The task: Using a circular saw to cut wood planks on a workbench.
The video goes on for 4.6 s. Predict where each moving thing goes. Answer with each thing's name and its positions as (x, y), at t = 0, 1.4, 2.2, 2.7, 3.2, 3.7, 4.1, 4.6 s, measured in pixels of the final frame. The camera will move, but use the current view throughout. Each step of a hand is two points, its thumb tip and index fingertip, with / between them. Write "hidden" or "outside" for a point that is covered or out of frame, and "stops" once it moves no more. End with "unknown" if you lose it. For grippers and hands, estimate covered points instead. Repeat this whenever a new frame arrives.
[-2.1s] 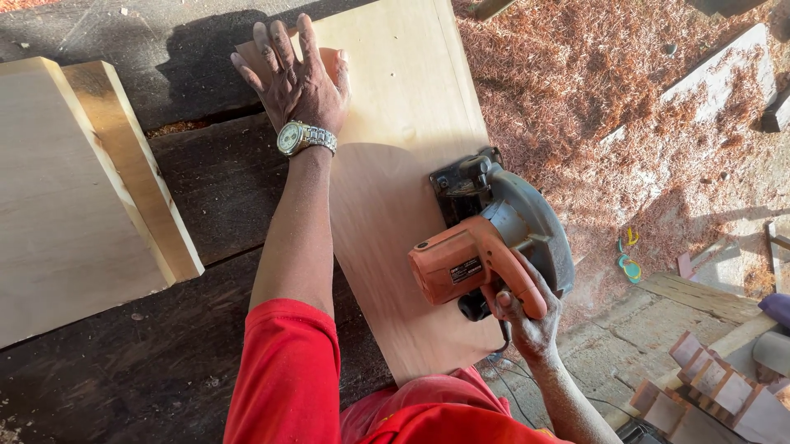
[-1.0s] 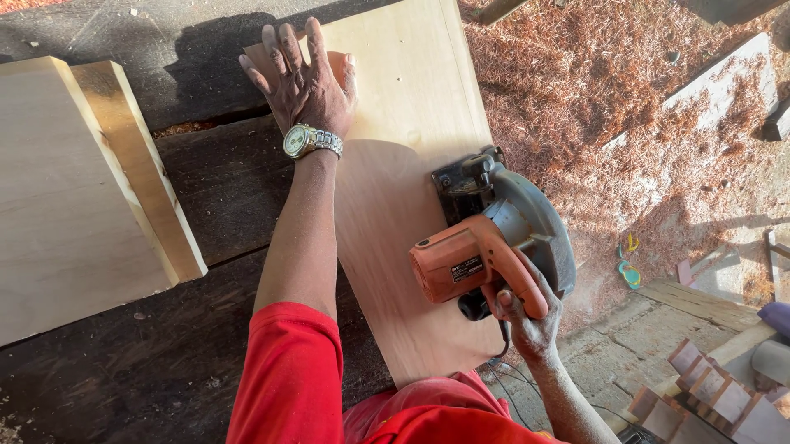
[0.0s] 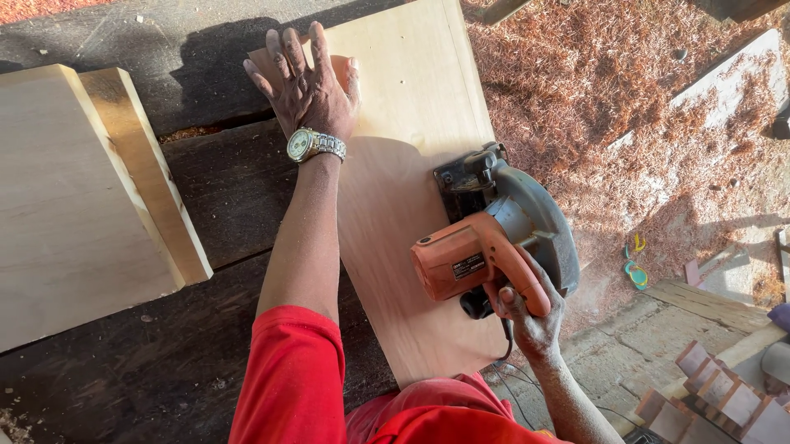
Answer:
orange circular saw: (495, 237) (494, 232) (493, 231) (494, 229) (493, 227) stops
right hand: (503, 289)/(520, 252) (504, 285)/(520, 249) (503, 281)/(520, 246) (504, 279)/(521, 244) (503, 278)/(519, 243) (502, 275)/(520, 240) stops

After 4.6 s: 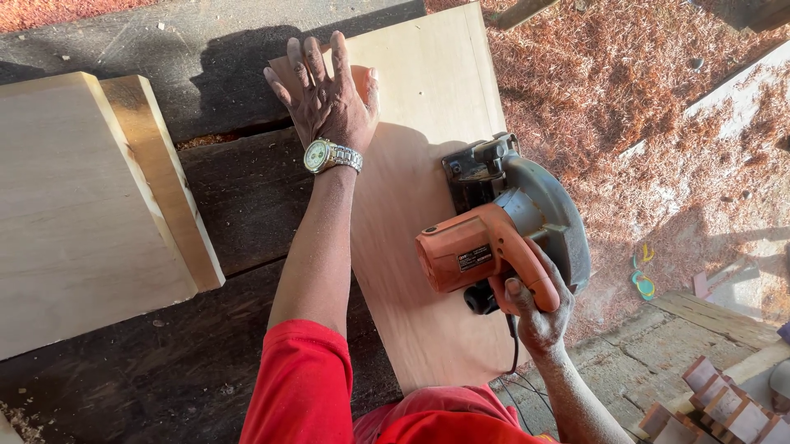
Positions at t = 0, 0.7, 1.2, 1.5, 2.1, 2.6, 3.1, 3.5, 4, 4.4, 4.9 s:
orange circular saw: (502, 229) (501, 228) (500, 226) (500, 225) (500, 222) (501, 219) stops
right hand: (511, 280)/(529, 245) (510, 279)/(529, 243) (510, 278)/(529, 241) (510, 276)/(528, 241) (510, 270)/(528, 236) (510, 264)/(529, 231) (509, 267)/(528, 232) (508, 265)/(528, 231) (506, 264)/(526, 228) stops

